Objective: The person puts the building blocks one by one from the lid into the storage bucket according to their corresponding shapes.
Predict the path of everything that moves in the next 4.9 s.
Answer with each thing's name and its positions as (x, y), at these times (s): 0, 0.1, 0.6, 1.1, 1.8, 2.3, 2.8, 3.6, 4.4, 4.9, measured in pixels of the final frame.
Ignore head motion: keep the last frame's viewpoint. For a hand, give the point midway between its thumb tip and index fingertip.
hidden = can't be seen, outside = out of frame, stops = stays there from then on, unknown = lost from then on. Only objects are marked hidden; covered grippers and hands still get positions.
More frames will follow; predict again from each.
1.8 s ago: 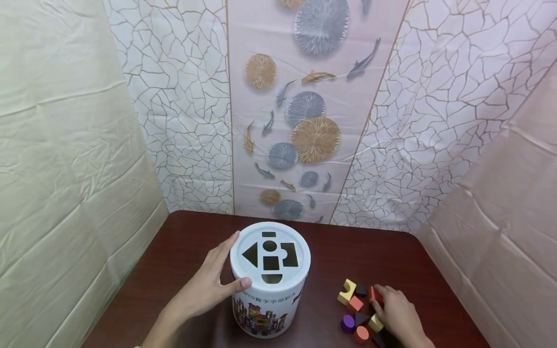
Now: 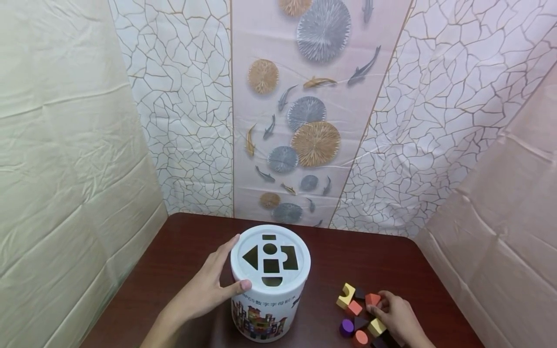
orange triangular block: (373, 301) (373, 300) (372, 292) (370, 292) (367, 286) (363, 280) (359, 275) (349, 267) (335, 258) (325, 256)
right hand: (377, 300) (375, 300) (375, 292) (373, 292) (371, 284) (367, 279) (364, 274) (356, 266) (341, 258) (332, 255)

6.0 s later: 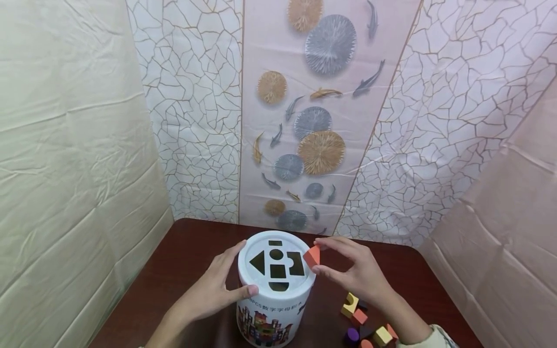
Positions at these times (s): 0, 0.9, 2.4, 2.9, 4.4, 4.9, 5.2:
orange triangular block: (312, 257) (298, 256) (279, 254) (273, 254) (260, 258) hidden hidden
right hand: (320, 255) (306, 253) (286, 253) (280, 254) (268, 256) (271, 253) (285, 251)

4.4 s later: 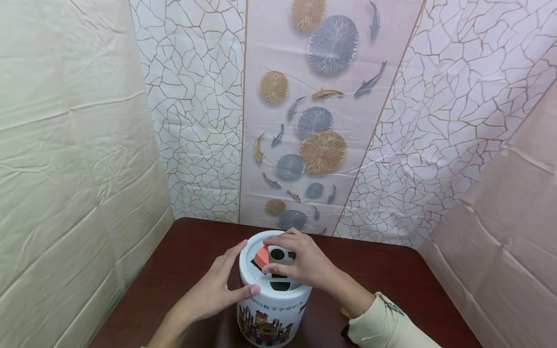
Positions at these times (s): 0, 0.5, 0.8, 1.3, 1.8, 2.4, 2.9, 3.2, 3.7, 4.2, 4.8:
right hand: (270, 255) (273, 252) (286, 250) (310, 251) (327, 255) (344, 259) (352, 266) (358, 270) (366, 275) (363, 284) (354, 296)

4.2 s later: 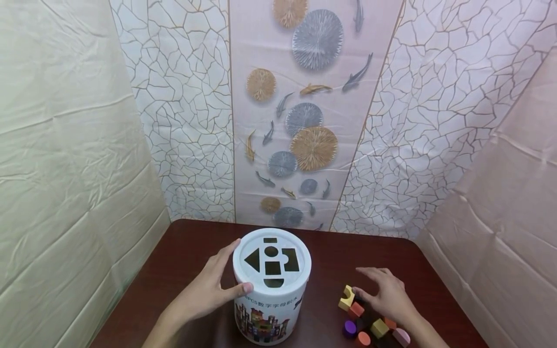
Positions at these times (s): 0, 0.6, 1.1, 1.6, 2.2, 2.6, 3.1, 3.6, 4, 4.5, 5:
yellow arch block: (346, 298) (346, 298) (347, 297) (347, 299) (346, 289) (348, 278) (347, 269) (348, 265) (348, 259) (342, 255) (332, 253)
right hand: (358, 278) (349, 290) (349, 295) (349, 296) (349, 286) (352, 274) (351, 265) (352, 261) (353, 256) (346, 250) (338, 248)

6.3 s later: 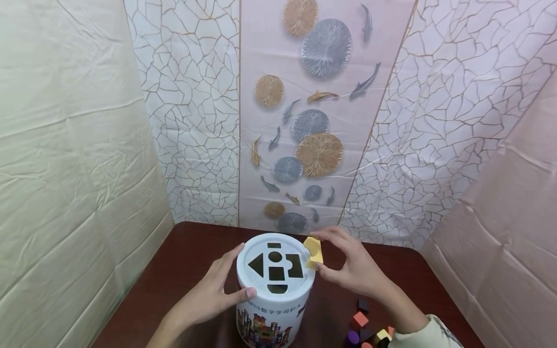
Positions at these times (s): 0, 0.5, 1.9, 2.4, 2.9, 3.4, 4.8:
yellow arch block: (314, 253) (308, 254) (297, 262) (287, 274) (277, 287) stops
right hand: (317, 250) (310, 251) (299, 258) (301, 257) (313, 259) (328, 262) (374, 287)

